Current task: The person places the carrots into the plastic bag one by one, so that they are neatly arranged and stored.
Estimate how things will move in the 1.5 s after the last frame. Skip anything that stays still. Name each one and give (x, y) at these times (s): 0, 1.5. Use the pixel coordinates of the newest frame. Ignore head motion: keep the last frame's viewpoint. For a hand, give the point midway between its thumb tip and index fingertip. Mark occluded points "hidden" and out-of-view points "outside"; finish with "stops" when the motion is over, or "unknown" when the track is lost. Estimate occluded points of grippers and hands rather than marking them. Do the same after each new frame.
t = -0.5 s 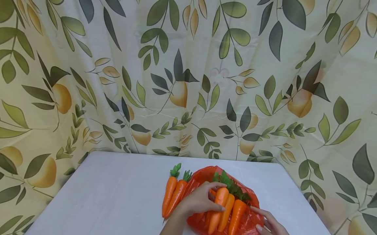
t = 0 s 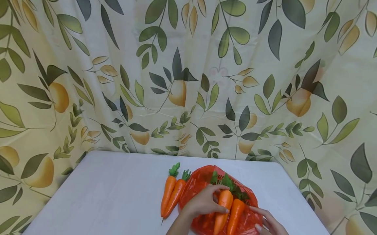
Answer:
orange carrot with green leaves: (223, 209) (230, 212)
left hand: (235, 200) (244, 203)

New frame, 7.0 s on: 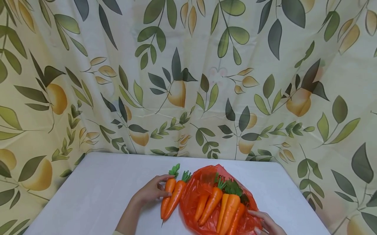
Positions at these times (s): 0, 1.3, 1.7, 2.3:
orange carrot with green leaves: (167, 195) (166, 192) (165, 187) (170, 182)
left hand: (180, 186) (178, 183) (177, 177) (183, 172)

